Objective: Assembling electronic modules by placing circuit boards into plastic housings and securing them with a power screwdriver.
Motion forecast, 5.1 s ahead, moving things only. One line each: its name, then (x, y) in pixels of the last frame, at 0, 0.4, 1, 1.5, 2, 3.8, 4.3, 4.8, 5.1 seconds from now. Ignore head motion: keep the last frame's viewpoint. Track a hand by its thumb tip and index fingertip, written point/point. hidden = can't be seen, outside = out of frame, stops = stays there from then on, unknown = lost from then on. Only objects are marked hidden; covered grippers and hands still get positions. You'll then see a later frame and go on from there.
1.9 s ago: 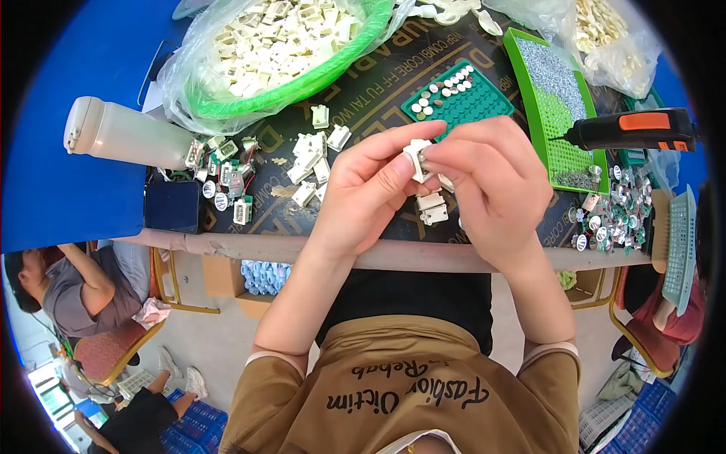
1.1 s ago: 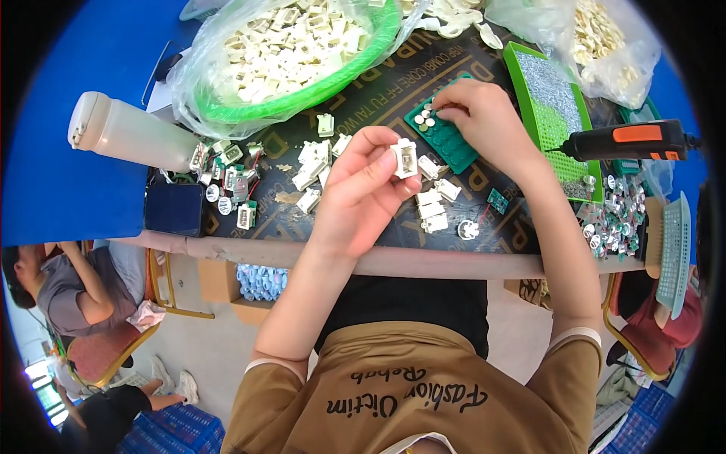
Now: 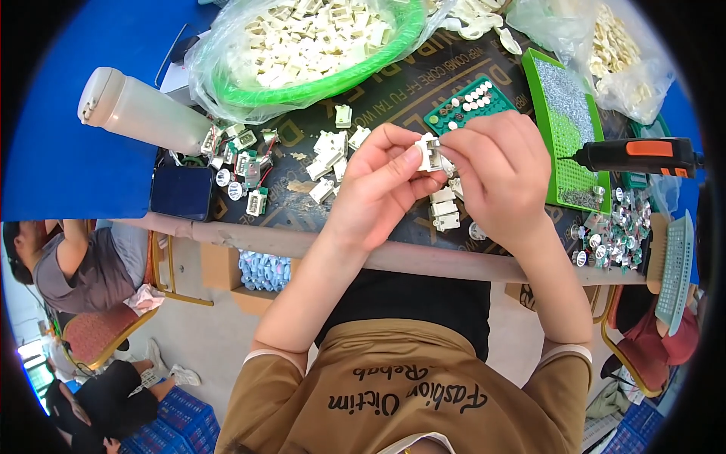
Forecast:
white plastic housing: (448, 166) (448, 166) (448, 166) hidden hidden (458, 146) (438, 134) (421, 124) (423, 126)
left hand: (411, 149)/(414, 140) (404, 148)/(410, 142) (409, 151)/(419, 139) (419, 159)/(423, 149) (422, 163)/(420, 154) (458, 146)/(457, 136) (428, 127)/(440, 112) (402, 116)/(420, 103) unknown
right hand: (459, 153)/(459, 142) (469, 144)/(460, 114) (463, 126)/(462, 121) (460, 168)/(459, 161) (447, 160)/(453, 155) (480, 117)/(478, 113) (463, 140)/(461, 138) (451, 120)/(447, 113) (446, 124)/(446, 120)

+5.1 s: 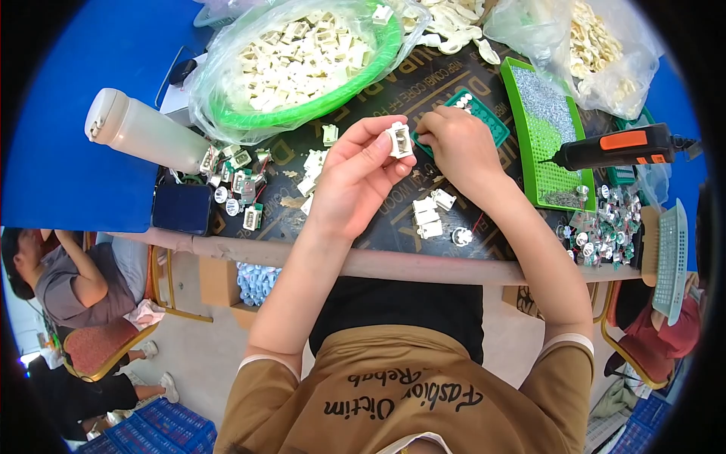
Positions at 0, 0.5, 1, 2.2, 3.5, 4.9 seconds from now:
white plastic housing: (401, 141) (404, 144) (411, 157) (409, 155) (397, 144) (404, 157)
right hand: (429, 137)/(428, 134) (423, 134)/(423, 127) (431, 140)/(426, 134) (432, 152)/(429, 147) (463, 101)/(455, 99) (424, 150)/(423, 142)

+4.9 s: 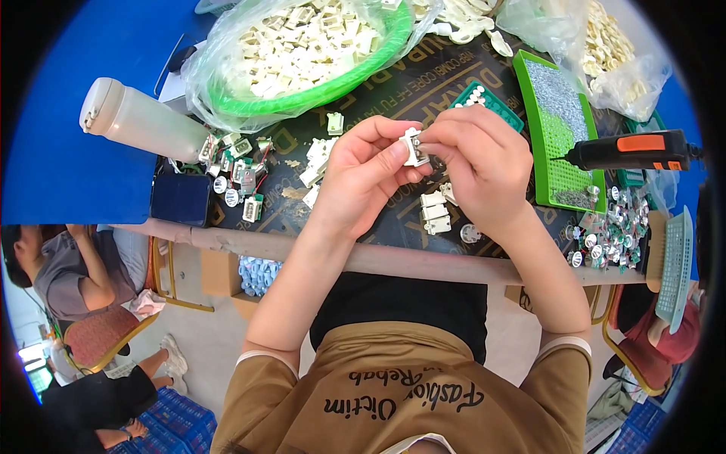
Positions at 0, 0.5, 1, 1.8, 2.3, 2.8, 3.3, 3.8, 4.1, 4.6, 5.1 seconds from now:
white plastic housing: (414, 148) (419, 149) (380, 166) hidden hidden hidden hidden hidden hidden hidden hidden
white plastic housing: (449, 193) (449, 193) (449, 193) (442, 163) (436, 140) (443, 123) (424, 122) (418, 121) (418, 122) (419, 123) (426, 126)
silver button cell: hidden hidden hidden hidden (456, 130) (447, 125) (438, 120) hidden hidden hidden hidden
left hand: (398, 141)/(413, 127) (413, 147)/(424, 127) (371, 168)/(384, 154) (452, 193)/(463, 185) (422, 114)/(425, 119) (437, 135)/(430, 120) (408, 113)/(422, 97) (405, 114)/(415, 101) (402, 114)/(415, 101) (400, 115)/(417, 100) (408, 116)/(421, 101)
right hand: (435, 141)/(435, 132) (422, 142)/(411, 122) (491, 99)/(488, 94) (489, 104)/(485, 98) (462, 132)/(459, 120) (462, 111)/(450, 105) (452, 126)/(452, 115) (457, 122)/(447, 104) (484, 104)/(482, 101) (472, 101)/(471, 98) (460, 115)/(463, 103)

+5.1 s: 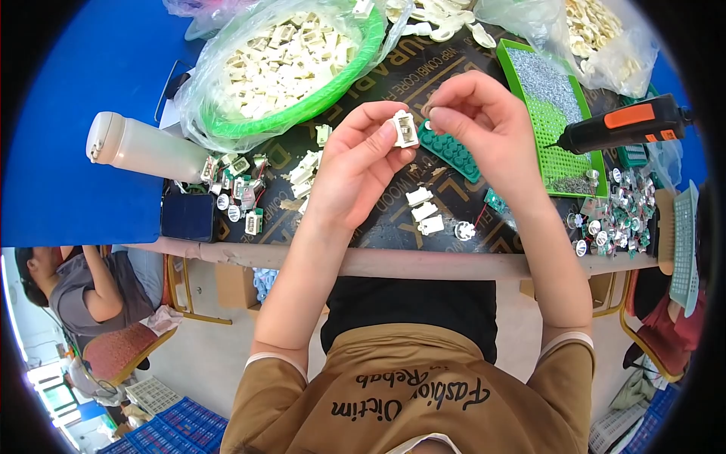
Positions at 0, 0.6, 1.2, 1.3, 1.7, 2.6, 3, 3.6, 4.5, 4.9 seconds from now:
white plastic housing: (405, 129) (386, 122) (386, 118) (389, 118) (398, 124) (411, 146) (366, 170) hidden hidden hidden
white plastic housing: (419, 196) (419, 196) (419, 196) (419, 196) (419, 196) (419, 196) (419, 196) (415, 171) (404, 131) (408, 137)
left hand: (386, 122)/(399, 105) (372, 119)/(389, 105) (367, 114)/(383, 98) (368, 114)/(384, 99) (383, 120)/(393, 103) (406, 140)/(410, 126) (353, 169)/(369, 152) (408, 183)/(428, 157) (392, 124)/(402, 98) (389, 116)/(391, 101)
right hand: (436, 114)/(437, 102) (402, 161)/(394, 124) (434, 125)/(432, 121) (436, 123)/(436, 120) (439, 108)/(433, 100) (414, 135)/(402, 115) (448, 113)/(448, 109) (436, 116)/(439, 112) (448, 95)/(438, 90) (451, 93)/(441, 88)

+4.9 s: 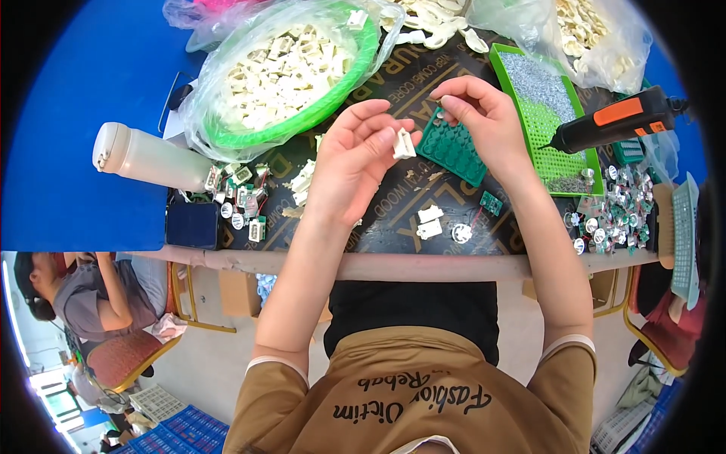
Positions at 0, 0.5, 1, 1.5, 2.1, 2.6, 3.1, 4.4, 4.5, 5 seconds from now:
white plastic housing: (404, 144) (390, 132) (398, 135) (378, 120) (391, 122) (394, 125) (400, 135) (384, 121) (384, 121) hidden
silver button cell: (428, 112) (412, 127) hidden hidden hidden hidden hidden hidden hidden hidden
left hand: (385, 125)/(386, 110) (376, 126)/(385, 112) (390, 132)/(399, 114) (362, 121)/(371, 97) (375, 120)/(386, 100) (383, 124)/(390, 105) (387, 129)/(398, 116) (368, 120)/(380, 101) (368, 120)/(380, 101) unknown
right hand: (444, 100)/(435, 95) (426, 126)/(420, 119) (421, 135)/(419, 132) (458, 117)/(459, 117) (432, 116)/(437, 117) (424, 127)/(415, 114) (418, 135)/(417, 127) (450, 131)/(438, 124) (451, 131)/(439, 123) (442, 115)/(437, 110)

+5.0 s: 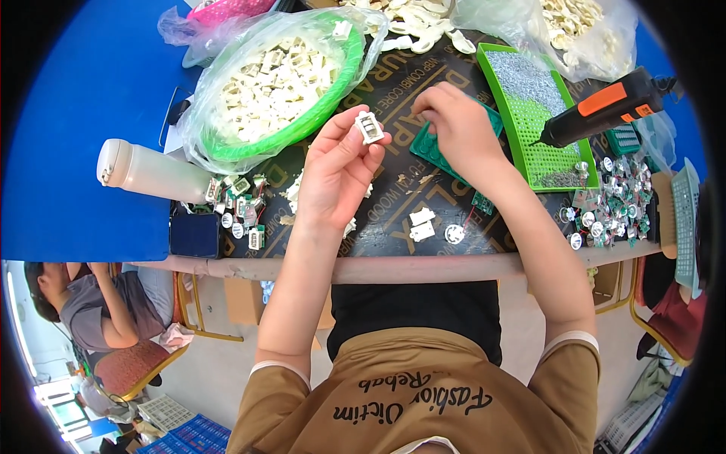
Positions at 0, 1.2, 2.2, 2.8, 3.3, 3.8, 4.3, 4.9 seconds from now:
white plastic housing: hidden (390, 138) (387, 147) (398, 154) (389, 146) (401, 156) (392, 144) (364, 191)
right hand: (432, 118)/(426, 113) (408, 133)/(405, 125) (408, 149)/(407, 143) (404, 155)/(391, 138) (403, 150)/(400, 139) (400, 147)/(397, 131) (391, 131)/(379, 132) (462, 113)/(457, 111)

